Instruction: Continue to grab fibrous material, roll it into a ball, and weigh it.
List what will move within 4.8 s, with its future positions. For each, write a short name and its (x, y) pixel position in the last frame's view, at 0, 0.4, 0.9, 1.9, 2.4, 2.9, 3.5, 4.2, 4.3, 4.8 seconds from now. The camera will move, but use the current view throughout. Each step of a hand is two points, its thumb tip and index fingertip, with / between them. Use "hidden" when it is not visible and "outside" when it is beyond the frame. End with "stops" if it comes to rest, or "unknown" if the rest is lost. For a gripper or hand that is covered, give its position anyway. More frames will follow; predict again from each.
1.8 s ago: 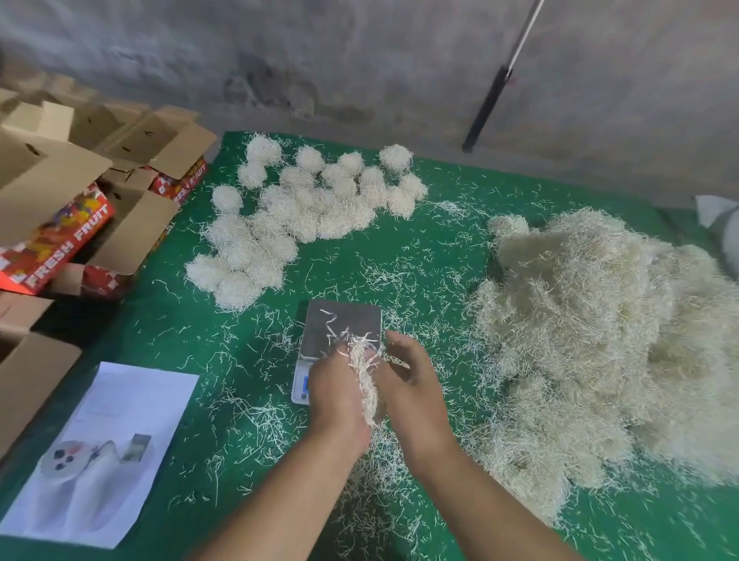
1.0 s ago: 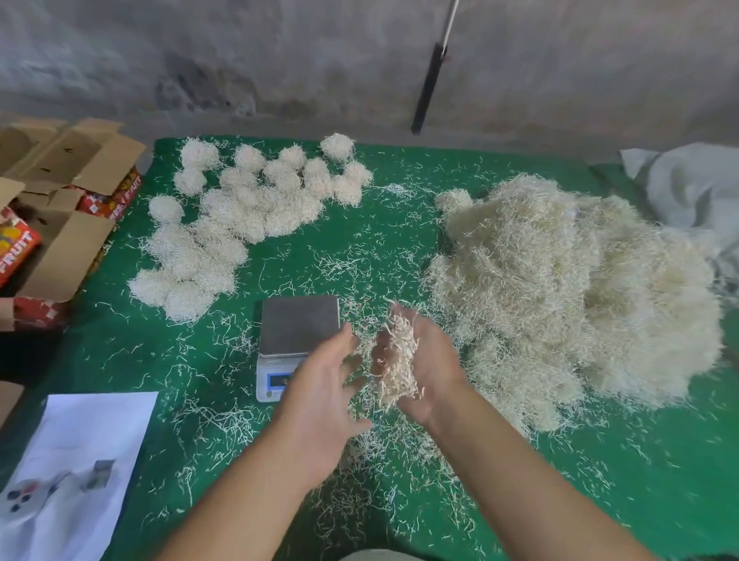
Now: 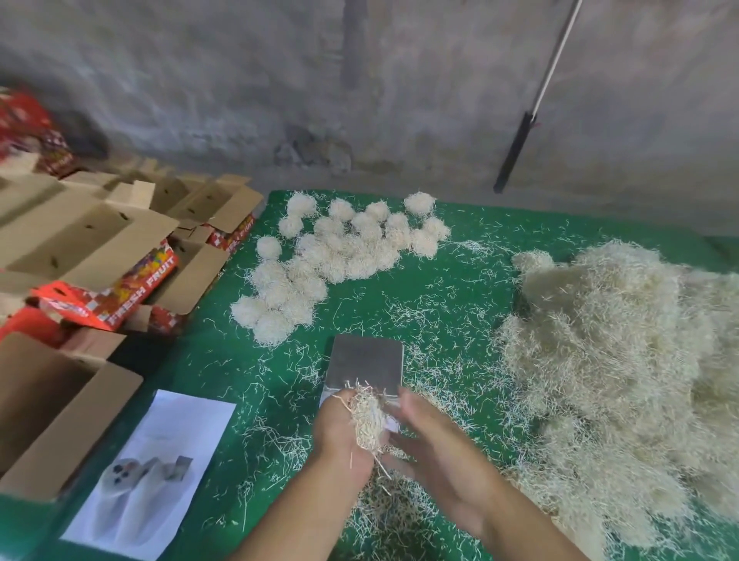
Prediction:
ball of pale fibers: (367, 420) (433, 414) (380, 428) (363, 413) (280, 391) (367, 349) (366, 351) (366, 351) (366, 351) (375, 357)
left hand: (363, 394)/(382, 395) (430, 451)/(434, 378) (381, 390)/(414, 405) (378, 440)/(365, 399) (291, 409)/(266, 389) (373, 370)/(361, 340) (308, 382)/(306, 367) (302, 414)/(308, 411) (315, 406)/(312, 387) (377, 384)/(373, 336)
right hand: (406, 385)/(394, 382) (438, 357)/(384, 387) (384, 377)/(378, 404) (468, 463)/(476, 476) (467, 460)/(470, 470) (498, 495)/(503, 507) (465, 472)/(469, 473) (468, 488)/(473, 488) (468, 495)/(472, 496) (480, 534)/(480, 537)

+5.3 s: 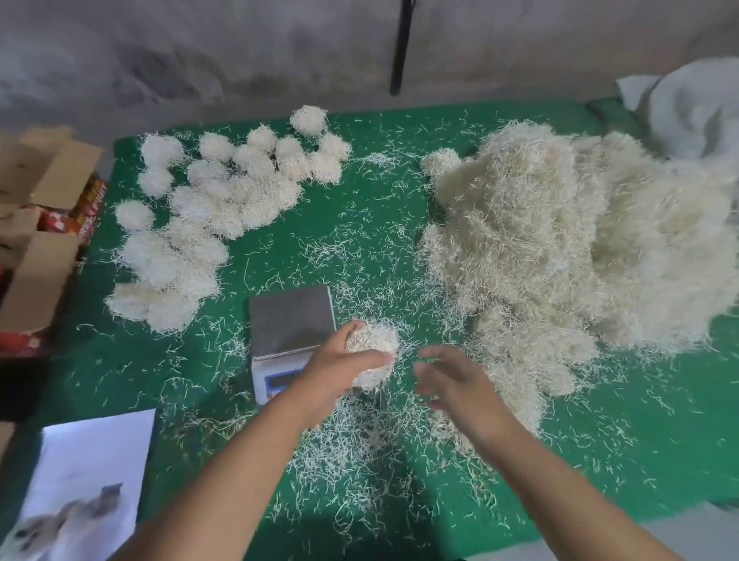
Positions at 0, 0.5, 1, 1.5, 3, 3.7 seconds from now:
ball of pale fibers: (372, 350) (409, 406) (451, 398) (448, 383) (301, 369) (356, 349)
left hand: (396, 355)/(363, 310) (393, 419)/(366, 367) (455, 396)/(397, 321) (493, 378)/(442, 342) (320, 365)/(265, 340) (378, 359)/(323, 311)
right hand: (416, 363)/(414, 351) (441, 377)/(447, 384) (481, 403)/(470, 340) (466, 373)/(480, 382) (483, 348)/(495, 361) (542, 327)/(549, 344)

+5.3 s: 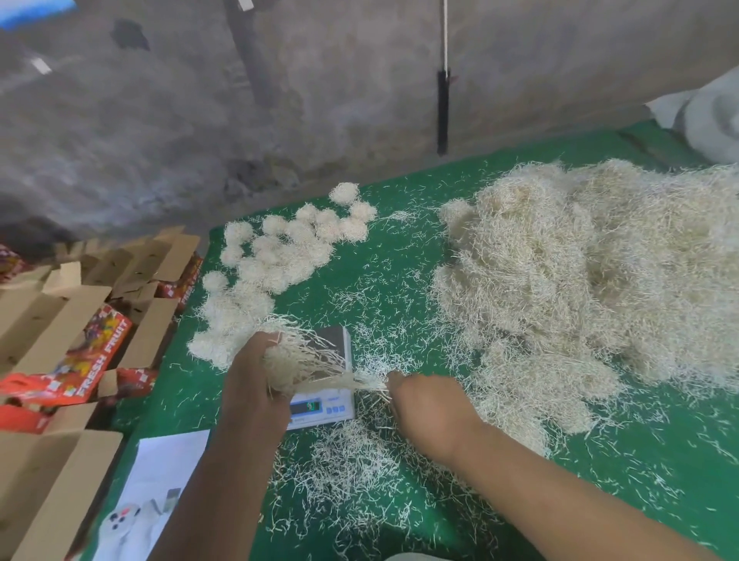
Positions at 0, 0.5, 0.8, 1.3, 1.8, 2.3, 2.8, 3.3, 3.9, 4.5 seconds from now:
ball of pale fibers: (294, 361) (178, 359) (273, 348) (344, 343) (327, 377) (304, 393) (301, 368) (293, 357) (279, 352) (300, 344)
left hand: (325, 368)/(294, 339) (171, 347)/(187, 349) (261, 325)/(258, 317) (361, 355)/(338, 323) (331, 365)/(335, 366) (281, 348)/(308, 352) (285, 337)/(285, 322) (276, 345)/(306, 347) (281, 351)/(285, 337) (294, 363)/(292, 326)
right hand: (414, 399)/(403, 401) (488, 353)/(498, 347) (357, 351)/(367, 347) (339, 329)/(323, 337) (295, 320)/(293, 341) (286, 362)/(298, 332) (308, 326)/(296, 342) (289, 315)/(282, 337) (281, 328)/(301, 345) (307, 353)/(300, 351)

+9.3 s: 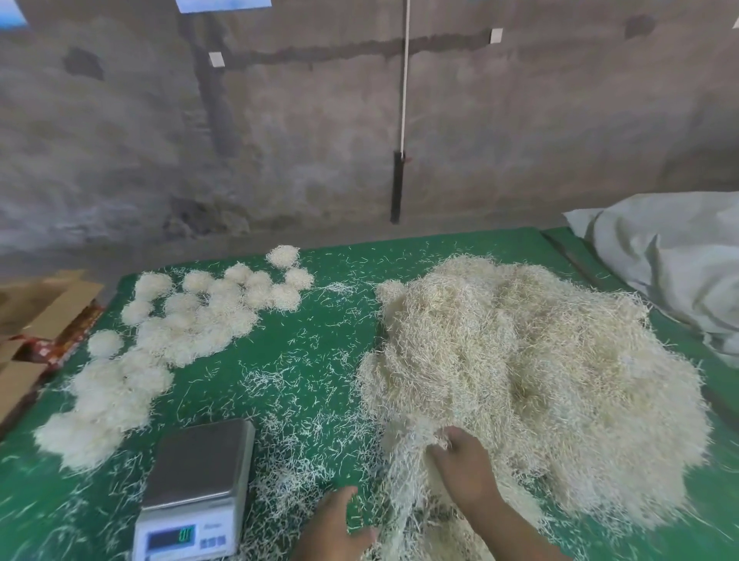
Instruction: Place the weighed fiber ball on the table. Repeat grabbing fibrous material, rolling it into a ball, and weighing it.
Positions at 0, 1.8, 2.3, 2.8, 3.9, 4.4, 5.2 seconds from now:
ball of pale fibers: hidden hidden hidden (215, 459) (255, 349) (180, 238) (279, 344)
loose clump of pale fibers: (425, 492) outside outside (382, 550) outside outside outside
right hand: (430, 446)/(434, 444) (380, 514)/(400, 446) unknown

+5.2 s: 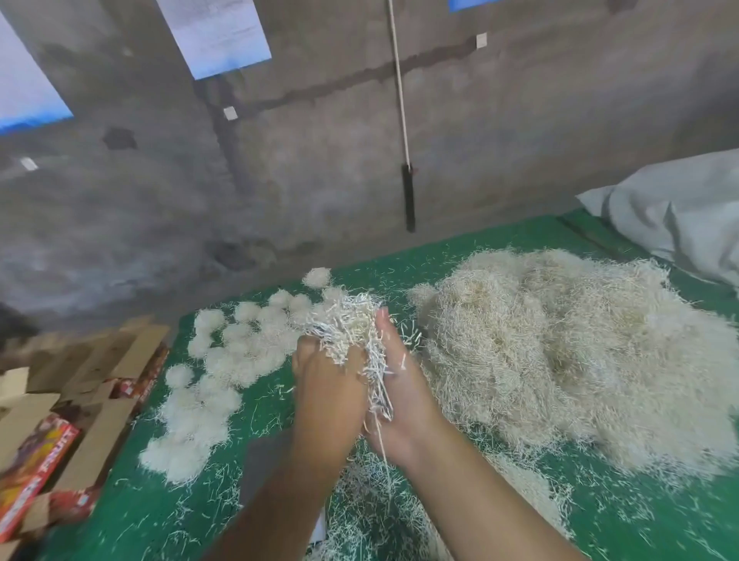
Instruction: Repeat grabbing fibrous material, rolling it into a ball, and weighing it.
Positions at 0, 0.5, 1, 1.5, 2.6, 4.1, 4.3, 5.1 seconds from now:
ball of pale fibers: (352, 333) (389, 395) (300, 457) (284, 432) (247, 492) (274, 454) stops
left hand: (359, 344)/(339, 337) (324, 429)/(333, 416) (300, 438)/(318, 438) (247, 403)/(271, 408) (232, 460)/(254, 470) (243, 464)/(234, 443) (208, 488)/(214, 470) (199, 513)/(199, 507)
right hand: (380, 320)/(329, 345) (392, 366)/(371, 382) (280, 457)/(286, 459) (331, 402)/(306, 415) (211, 511)/(213, 471) (300, 443)/(295, 450) (298, 455)/(291, 456) (335, 480)/(325, 464)

